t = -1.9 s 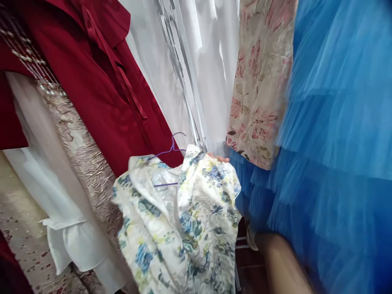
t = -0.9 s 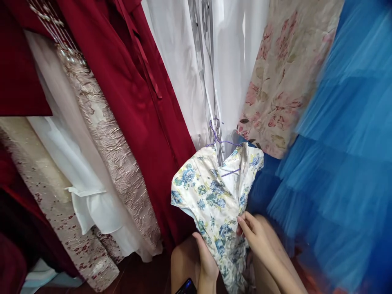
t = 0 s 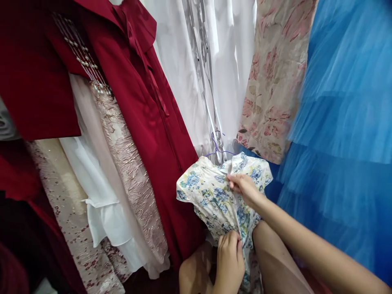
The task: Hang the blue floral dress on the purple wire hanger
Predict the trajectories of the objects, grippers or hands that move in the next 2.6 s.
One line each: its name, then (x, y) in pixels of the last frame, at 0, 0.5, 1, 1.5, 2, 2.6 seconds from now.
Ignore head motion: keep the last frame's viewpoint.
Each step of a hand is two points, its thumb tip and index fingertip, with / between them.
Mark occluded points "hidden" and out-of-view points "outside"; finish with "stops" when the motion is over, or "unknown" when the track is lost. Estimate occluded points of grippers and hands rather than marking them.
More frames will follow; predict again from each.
blue floral dress: (225, 204) (232, 206) (229, 198) (230, 203) (240, 227) (246, 204)
left hand: (237, 243)/(242, 245) (219, 193)/(219, 182) (213, 158)/(215, 163) (186, 189)/(187, 190) (243, 190)/(245, 193) (228, 194)/(232, 197)
right hand: (226, 176)/(231, 187) (225, 166)/(229, 173) (226, 177)/(229, 181) (232, 210)/(236, 215) (237, 206)/(235, 207) (242, 154)/(243, 156)

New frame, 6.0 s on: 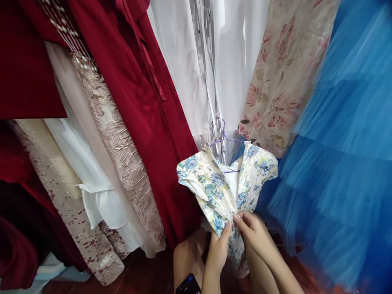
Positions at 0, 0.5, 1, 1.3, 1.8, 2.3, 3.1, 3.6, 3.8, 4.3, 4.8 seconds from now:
blue floral dress: (225, 200) (227, 203) (234, 201) (227, 192) (226, 197) (230, 191) (239, 198) (244, 231) (243, 246) (270, 243) (258, 245)
left hand: (227, 223)/(222, 209) (225, 222)/(222, 210) (237, 227)/(238, 227) (240, 233)/(245, 233) (229, 219)/(232, 213) (225, 162)/(228, 163) (196, 181)/(196, 183) (246, 193)/(252, 196) (251, 194)/(255, 196) unknown
right hand: (235, 215)/(239, 227) (242, 218)/(243, 235) (237, 226)/(236, 238) (240, 188)/(238, 196) (232, 161)/(230, 168) (230, 165)/(230, 171) (247, 197)/(248, 206) (246, 222)/(244, 216) (246, 231)/(245, 230) (256, 198)/(257, 200) (264, 190)/(262, 197)

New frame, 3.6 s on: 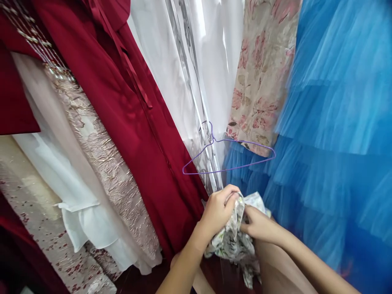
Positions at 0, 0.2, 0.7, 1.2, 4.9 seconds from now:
blue floral dress: (238, 233) (236, 248) (261, 241) (252, 244) hidden
right hand: (239, 223)/(237, 218) (240, 232)/(239, 231) (245, 199)/(247, 200) (252, 190)/(251, 197) unknown

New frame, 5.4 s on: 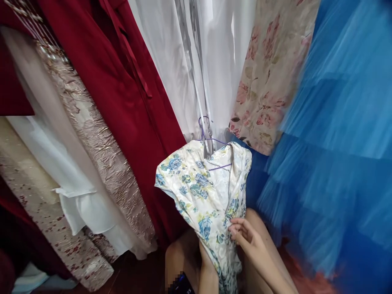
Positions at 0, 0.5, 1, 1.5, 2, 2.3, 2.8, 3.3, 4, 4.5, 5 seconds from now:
blue floral dress: (209, 203) (210, 193) (209, 195) (211, 197) (206, 196) (209, 195) (210, 180) (231, 217) (233, 235) (221, 205) (216, 189)

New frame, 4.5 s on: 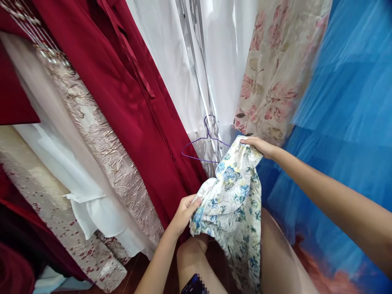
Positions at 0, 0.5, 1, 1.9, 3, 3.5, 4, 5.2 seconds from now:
blue floral dress: (234, 204) (227, 187) (224, 188) (226, 191) hidden hidden (227, 201) (225, 195)
purple wire hanger: (209, 149) (209, 149) (213, 142) (213, 127) hidden (228, 144) stops
left hand: (201, 198)/(206, 203) (179, 183)/(178, 185) (184, 154)/(180, 155) (178, 153)/(181, 157) unknown
right hand: (241, 143)/(241, 145) (238, 146)/(235, 147) (242, 149)/(239, 153) (250, 133)/(239, 138) unknown

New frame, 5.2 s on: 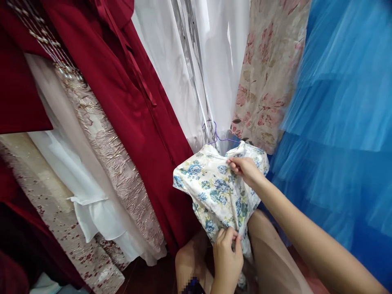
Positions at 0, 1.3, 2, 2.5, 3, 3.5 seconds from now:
blue floral dress: (222, 196) (237, 191) (244, 190) (247, 197) (254, 233) (252, 249)
left hand: (235, 238)/(239, 244) (195, 179)/(196, 181) (232, 182)/(235, 184) (243, 191)/(247, 191) (248, 210)/(253, 206) (236, 247)/(236, 239)
right hand: (230, 158)/(230, 165) (242, 188)/(244, 195) (249, 187)/(249, 178) (246, 188)/(234, 193) unknown

